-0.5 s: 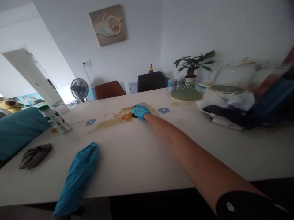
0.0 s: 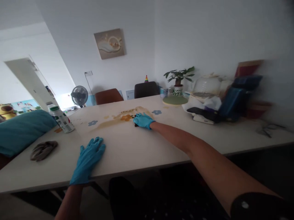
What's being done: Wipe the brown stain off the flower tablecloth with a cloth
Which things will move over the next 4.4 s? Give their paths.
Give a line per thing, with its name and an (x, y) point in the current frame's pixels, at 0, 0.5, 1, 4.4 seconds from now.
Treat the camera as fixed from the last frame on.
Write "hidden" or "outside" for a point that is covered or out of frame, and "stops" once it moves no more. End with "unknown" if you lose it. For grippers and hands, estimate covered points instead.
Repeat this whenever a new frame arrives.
small dark wiping cloth: (137, 123) (141, 125) (145, 128) (138, 119)

